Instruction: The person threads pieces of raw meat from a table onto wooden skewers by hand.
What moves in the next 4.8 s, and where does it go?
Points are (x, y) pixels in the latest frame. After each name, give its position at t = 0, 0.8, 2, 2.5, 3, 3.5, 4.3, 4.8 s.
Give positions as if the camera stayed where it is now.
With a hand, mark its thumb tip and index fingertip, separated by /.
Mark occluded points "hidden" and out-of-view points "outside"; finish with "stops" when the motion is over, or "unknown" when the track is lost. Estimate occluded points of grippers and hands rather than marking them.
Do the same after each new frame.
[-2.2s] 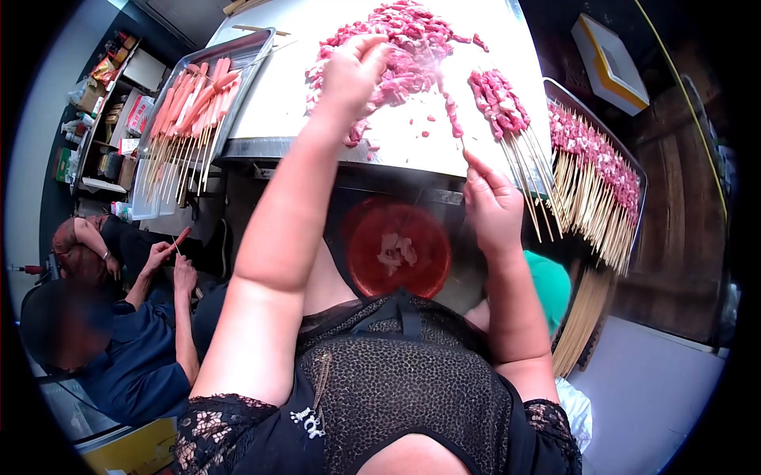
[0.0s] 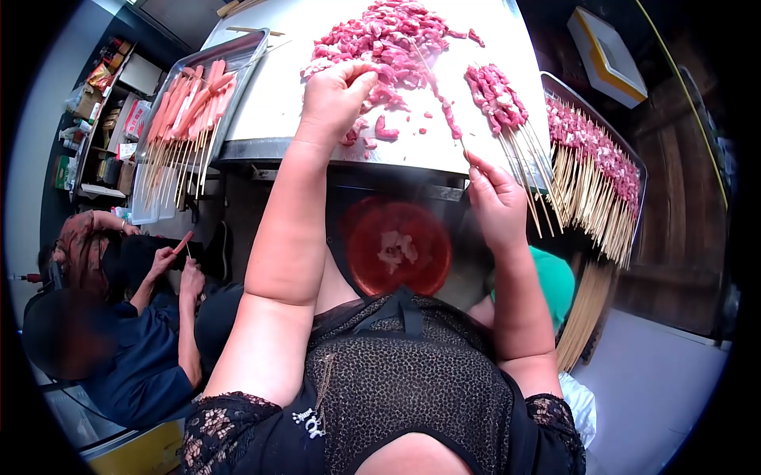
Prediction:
wooden skewer with meat: (448, 114) (446, 115) (411, 126) (416, 127) (411, 124) (396, 139) hidden hidden
piece of raw meat: hidden hidden (363, 72) (377, 79) (389, 92) hidden hidden hidden
left hand: (376, 79)/(374, 74) (375, 77)/(378, 75) (349, 62)/(366, 63) (366, 71)/(382, 69) (378, 76)/(399, 78) (372, 81)/(392, 92) (373, 86)/(376, 72) (359, 86)/(364, 76)
right hand: (472, 173)/(466, 155) (472, 174)/(466, 156) (455, 183)/(448, 167) (455, 180)/(450, 162) (448, 181)/(437, 165) (429, 201)/(419, 178) (621, 272)/(624, 267) (577, 324)/(578, 331)

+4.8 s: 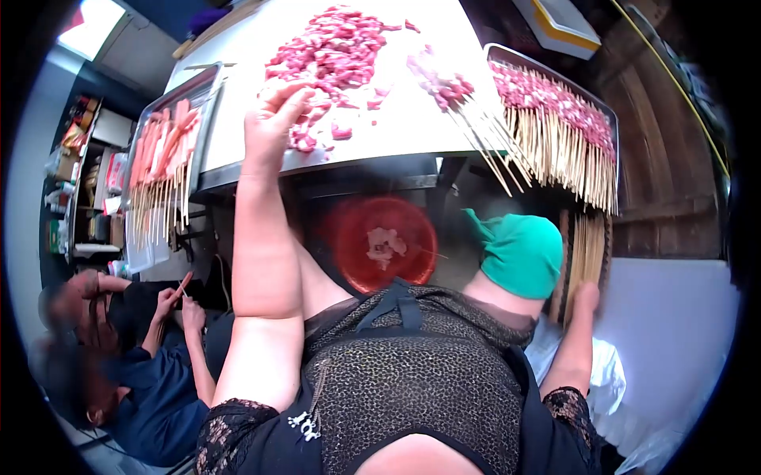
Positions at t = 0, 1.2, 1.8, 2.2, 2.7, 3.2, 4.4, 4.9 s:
bunch of wooden skewers: hidden (402, 117) (410, 117) (408, 115) (406, 112) (407, 116) (433, 108) (419, 109)
wooden skewer with meat: hidden (352, 121) (364, 128) (362, 127) (366, 128) (363, 129) (387, 114) (373, 121)
piece of raw meat: hidden (305, 85) (315, 89) (311, 90) (325, 98) (316, 95) (391, 119) (378, 126)
left hand: (304, 94)/(307, 85) (292, 87)/(307, 79) (303, 90)/(320, 80) (297, 92)/(313, 83) (317, 96)/(332, 89) (298, 92)/(318, 86) (281, 129)/(275, 132) (273, 103)/(276, 97)
right hand: (581, 281)/(584, 288) (401, 170)/(394, 162) (407, 167)/(399, 158) (408, 166)/(401, 158) (403, 165)/(397, 155) (406, 167)/(400, 159) (418, 154)/(412, 146) (404, 160)/(399, 152)

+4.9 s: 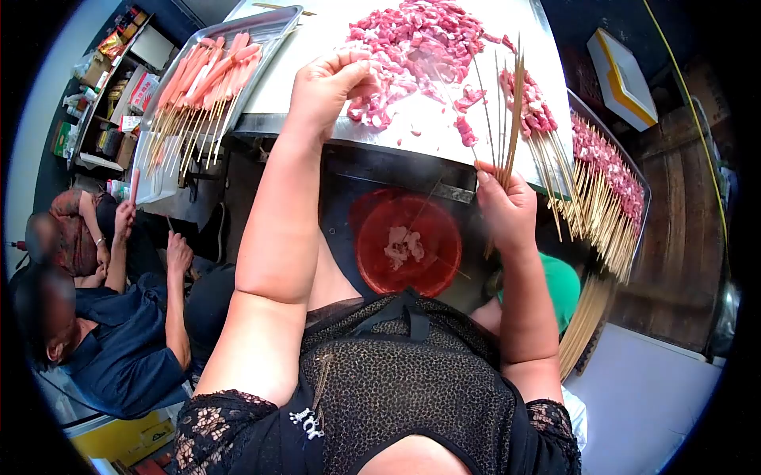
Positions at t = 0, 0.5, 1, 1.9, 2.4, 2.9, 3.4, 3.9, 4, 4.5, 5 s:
bunch of wooden skewers: (511, 131) (508, 127) (506, 127) (501, 127) (502, 130) (482, 132) (479, 131) (493, 133) (499, 129) (486, 134) (482, 134)
wooden skewer with meat: (461, 123) (459, 123) (457, 123) (454, 123) (457, 125) (438, 133) (438, 132) (449, 129) (456, 125) (448, 134) (441, 134)
piece of raw meat: (465, 131) (464, 132) (462, 132) (459, 132) (461, 133) (445, 142) (443, 141) (454, 135) (460, 133) (453, 141) (447, 142)
piece of raw meat: hidden hidden hidden hidden (383, 56) (394, 64) (401, 70) (421, 81) (425, 77) (413, 78) (416, 77)
left hand: (367, 65)/(370, 59) (374, 57)/(384, 49) (335, 72)/(348, 60) (397, 95)/(391, 89) (379, 50)/(386, 55) (387, 61)/(391, 57) (393, 66)/(398, 57) (411, 76)/(414, 70) (412, 76)/(424, 75) (402, 70)/(416, 70) (404, 73)/(423, 79)

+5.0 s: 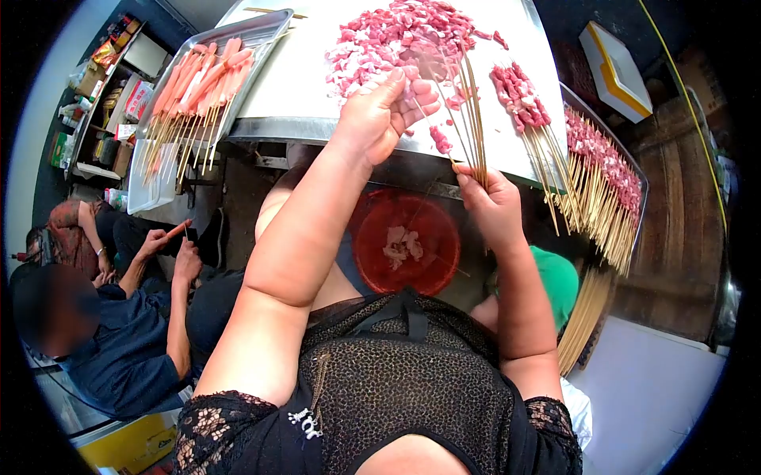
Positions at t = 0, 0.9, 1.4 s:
bunch of wooden skewers: (474, 131) (532, 128) (531, 132)
wooden skewer with meat: (434, 132) (485, 114) (489, 115)
piece of raw meat: (440, 140) (488, 122) (490, 123)
piece of raw meat: (407, 76) (481, 100) (484, 102)
left hand: (395, 73)/(414, 78) (431, 96)/(437, 85) (405, 70)/(412, 61)
right hand: (462, 177)/(456, 168) (499, 165)/(491, 154) (503, 166)/(494, 155)

